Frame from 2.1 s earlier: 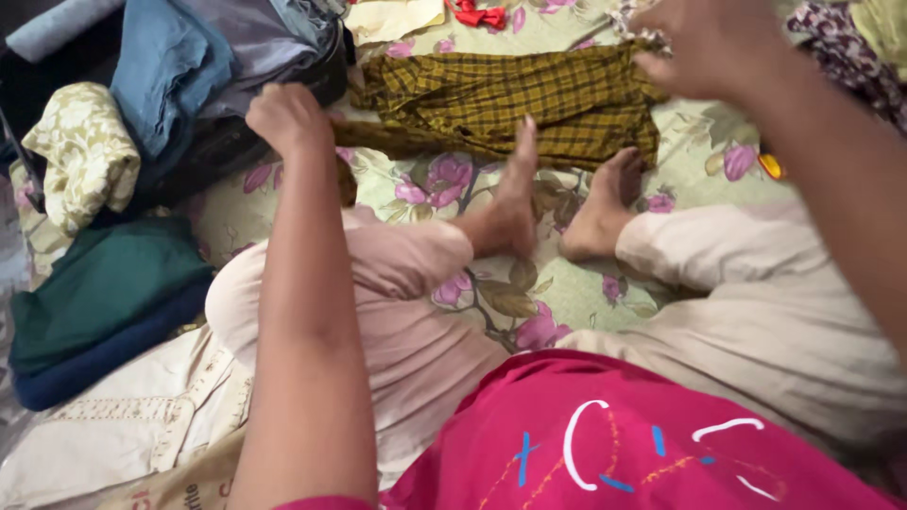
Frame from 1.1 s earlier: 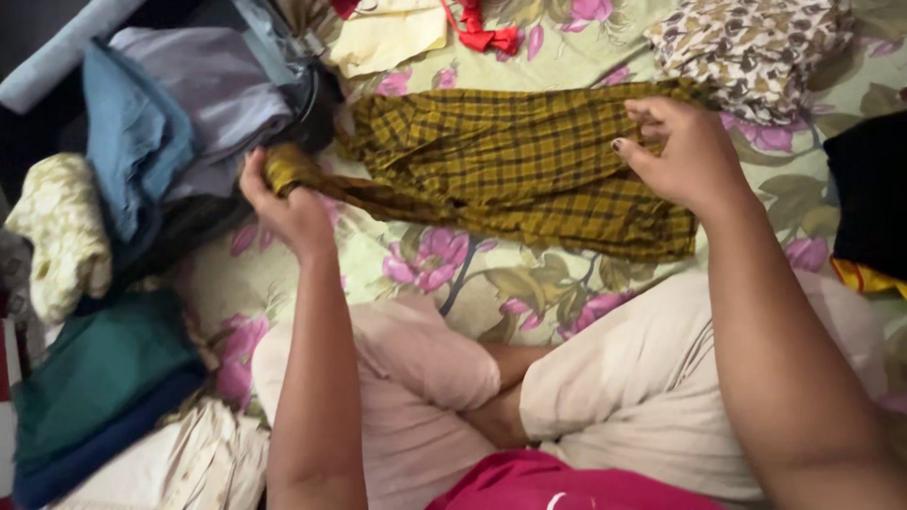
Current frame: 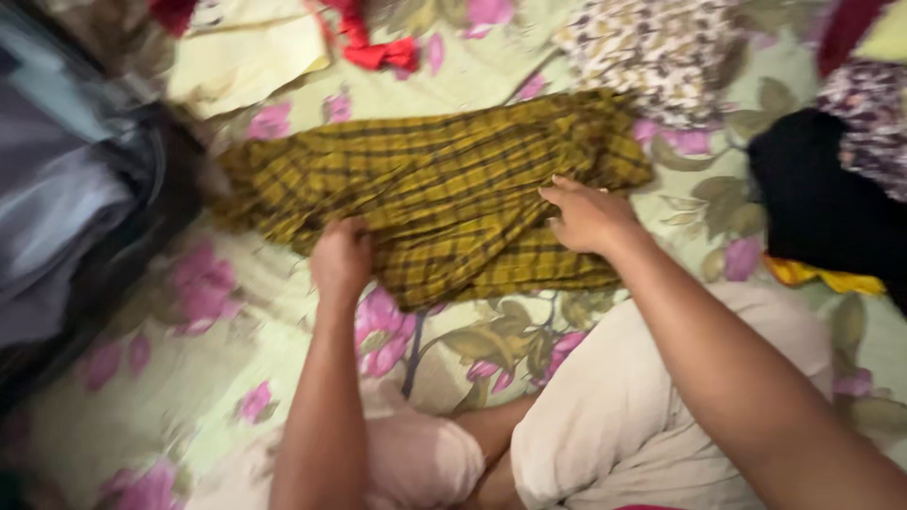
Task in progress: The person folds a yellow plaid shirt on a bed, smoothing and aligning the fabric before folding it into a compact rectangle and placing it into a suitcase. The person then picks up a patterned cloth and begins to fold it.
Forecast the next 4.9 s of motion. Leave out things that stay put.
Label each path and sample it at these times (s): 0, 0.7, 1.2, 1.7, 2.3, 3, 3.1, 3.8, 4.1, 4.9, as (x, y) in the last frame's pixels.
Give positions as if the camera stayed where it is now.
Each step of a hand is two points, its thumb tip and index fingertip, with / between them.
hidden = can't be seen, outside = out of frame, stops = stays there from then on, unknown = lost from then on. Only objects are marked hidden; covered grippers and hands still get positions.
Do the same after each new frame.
yellow plaid shirt: (446, 198) (437, 205) (456, 201) (456, 199) (447, 214) (441, 211) (438, 212) (436, 209) (436, 212) (440, 217)
left hand: (366, 236)/(362, 224) (471, 282)/(455, 257) (450, 270)/(457, 254) (463, 291)/(461, 274) (362, 246)/(350, 236) (313, 231)/(302, 232) (316, 232)/(305, 233) (335, 229)/(313, 203) (443, 264)/(434, 241) (425, 271)/(417, 245)
right hand: (558, 227)/(547, 190) (576, 199)/(593, 146) (613, 126)/(614, 125) (688, 131)/(689, 116) (611, 208)/(600, 197) (607, 191)/(605, 172) (615, 182)/(623, 165) (606, 163)/(626, 113) (574, 198)/(581, 162) (648, 167)/(642, 135)

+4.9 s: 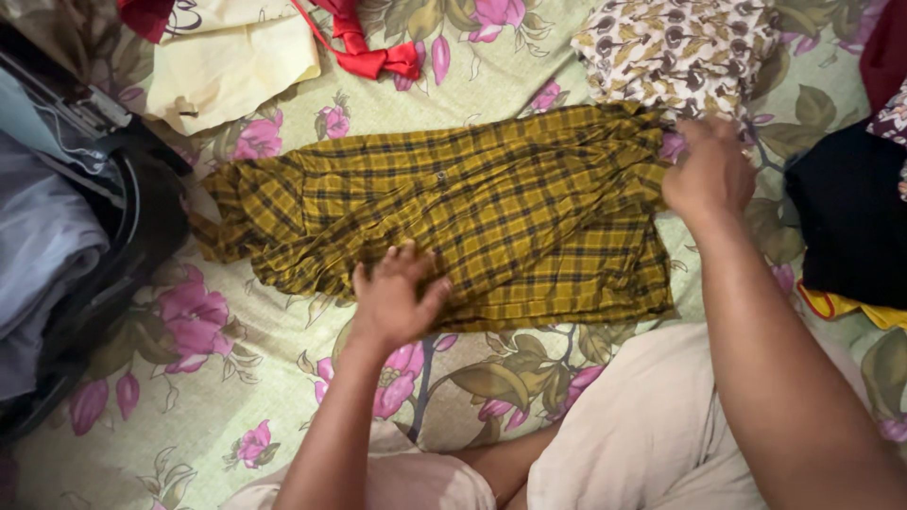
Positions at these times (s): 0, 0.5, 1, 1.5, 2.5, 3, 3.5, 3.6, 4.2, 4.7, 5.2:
left hand: (436, 283)/(425, 251) (364, 241)/(355, 235) (341, 229)/(335, 227) (338, 230)/(330, 228) (418, 254)/(370, 212) (412, 254)/(366, 212) (461, 244)/(434, 203) (496, 237)/(476, 195) (523, 235)/(499, 181) (366, 242)/(332, 204) (445, 252)/(417, 210)
right hand: (686, 164)/(682, 126) (620, 168)/(615, 152) (627, 150)/(624, 126) (607, 165)/(616, 124) (529, 226)/(522, 161) (529, 228)/(535, 154) (510, 224)/(520, 163) (499, 226)/(497, 175) (508, 207)/(513, 159) (514, 212)/(519, 152) (515, 210)/(519, 149)

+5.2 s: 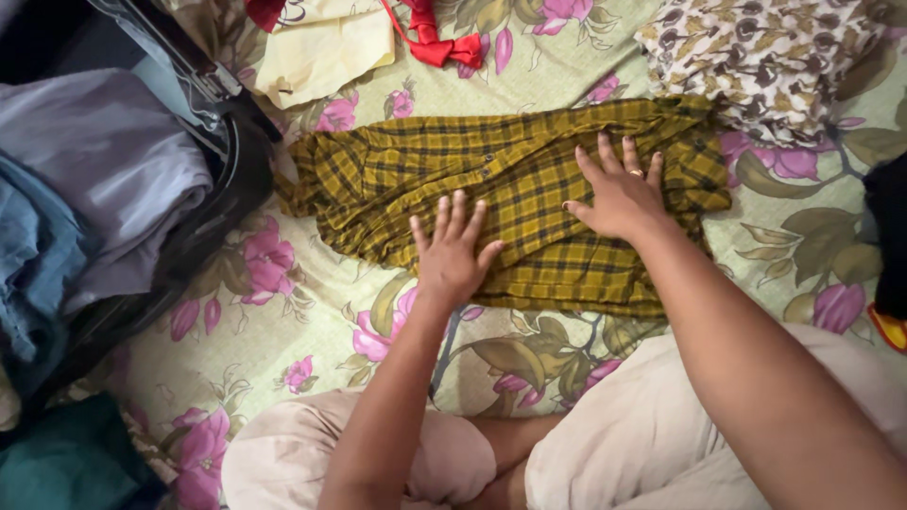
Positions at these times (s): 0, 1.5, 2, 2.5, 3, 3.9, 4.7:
yellow plaid shirt: (517, 204) (497, 209) (497, 216) (493, 217) (489, 214) (493, 210) (493, 202)
left hand: (495, 239)/(475, 199) (355, 258)/(340, 237) (310, 229)/(307, 226) (315, 231)/(306, 218) (307, 202)/(304, 198) (348, 246)/(338, 236) (318, 212)/(318, 203)
right hand: (569, 207)/(580, 148) (444, 327)/(425, 302) (442, 331)/(431, 309) (438, 330)/(428, 310) (441, 329)/(431, 310) (442, 328)/(431, 307) (442, 329)/(437, 313)

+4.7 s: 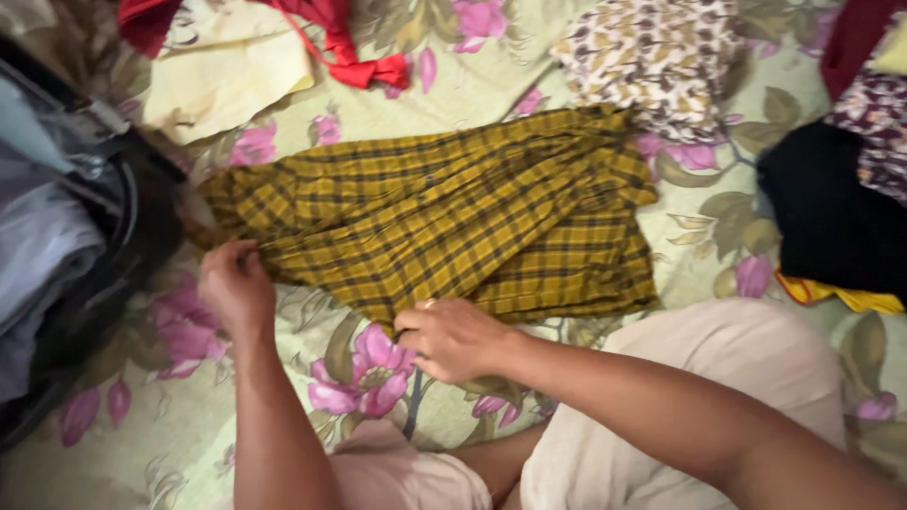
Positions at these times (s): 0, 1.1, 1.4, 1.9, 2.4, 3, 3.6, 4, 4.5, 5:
yellow plaid shirt: (446, 222) (451, 214) (455, 210) (445, 231) (417, 269) (412, 280) (413, 280) (419, 283) (423, 272) (403, 288)
left hand: (252, 257)/(250, 246) (301, 258)/(268, 265) (308, 235)/(292, 234) (261, 262)/(253, 244) (238, 294)/(225, 295) (214, 310)/(178, 323) (251, 258)/(245, 235) (231, 264)/(179, 245) (202, 288)/(164, 303) (210, 276)/(144, 283)
right hand: (417, 364)/(408, 348) (445, 325)/(416, 270) (442, 311)/(419, 262) (426, 334)/(383, 300) (408, 380)/(382, 328) (487, 237)/(495, 179) (461, 232)/(467, 175) (463, 236)/(468, 179) (459, 239)/(467, 179) (436, 274)/(436, 207)

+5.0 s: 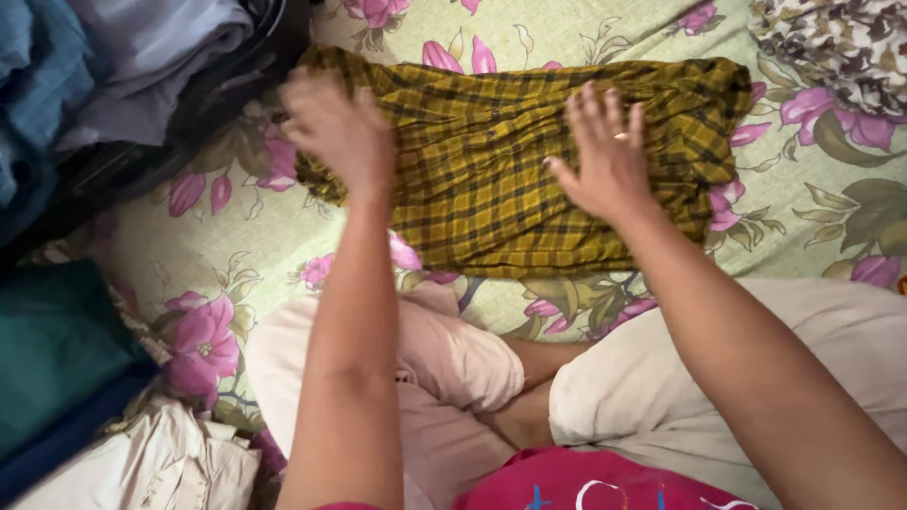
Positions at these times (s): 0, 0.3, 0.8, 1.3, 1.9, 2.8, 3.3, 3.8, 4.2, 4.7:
yellow plaid shirt: (517, 163) (515, 164) (509, 164) (512, 164) (512, 150) (524, 151) (526, 164) (531, 151) (533, 122) (533, 102)
left hand: (362, 89)/(312, 73) (531, 202)/(515, 151) (413, 160)/(400, 148) (412, 193)/(388, 211) (439, 188)/(434, 193) (435, 200)/(433, 201) (433, 207)/(434, 210) (420, 184)/(391, 187) (429, 56)/(386, 56) (587, 127)/(588, 87)
right hand: (550, 162)/(576, 96) (559, 201)/(579, 144) (611, 211)/(643, 157) (658, 219)/(652, 212) (659, 185)/(643, 201) (679, 200)/(673, 204) (684, 213)/(678, 217) (709, 190)/(701, 194) (722, 95)/(710, 97) (588, 112)/(603, 78)

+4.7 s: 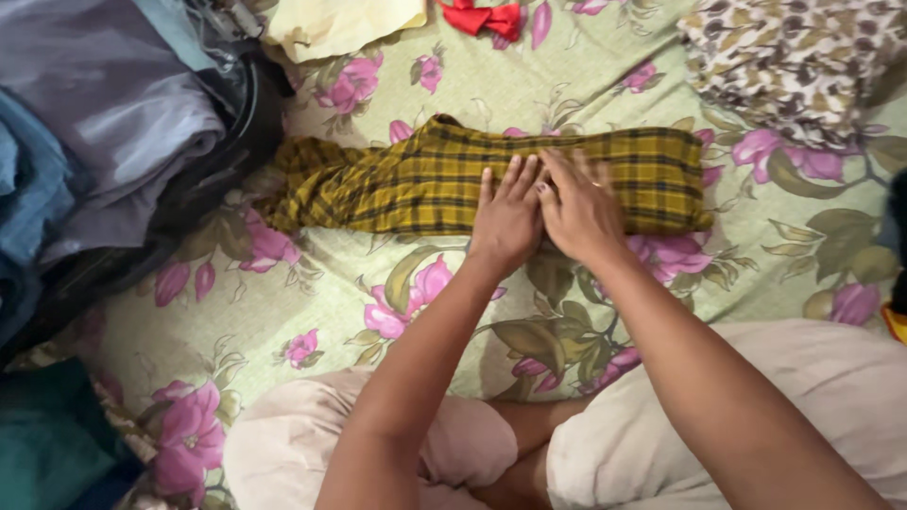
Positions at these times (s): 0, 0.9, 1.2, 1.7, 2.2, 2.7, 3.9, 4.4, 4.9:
yellow plaid shirt: (489, 178) (494, 178) (496, 183) (502, 211) (504, 230) (498, 229) (427, 249) (353, 242) (343, 266)
left hand: (543, 197)/(539, 160) (344, 184)/(257, 196) (355, 195)/(295, 202) (332, 228)/(288, 228) (383, 248)/(307, 231) (529, 297)/(495, 236) (507, 224)/(510, 214) (306, 265)/(306, 279) (469, 277)/(400, 237)
right hand: (542, 184)/(552, 150) (687, 183)/(723, 194) (664, 192)/(654, 200) (705, 202)/(693, 195) (683, 213)/(677, 205) (680, 203)/(669, 200) (566, 230)/(568, 204) (567, 232)/(565, 218) (557, 231)/(553, 217)

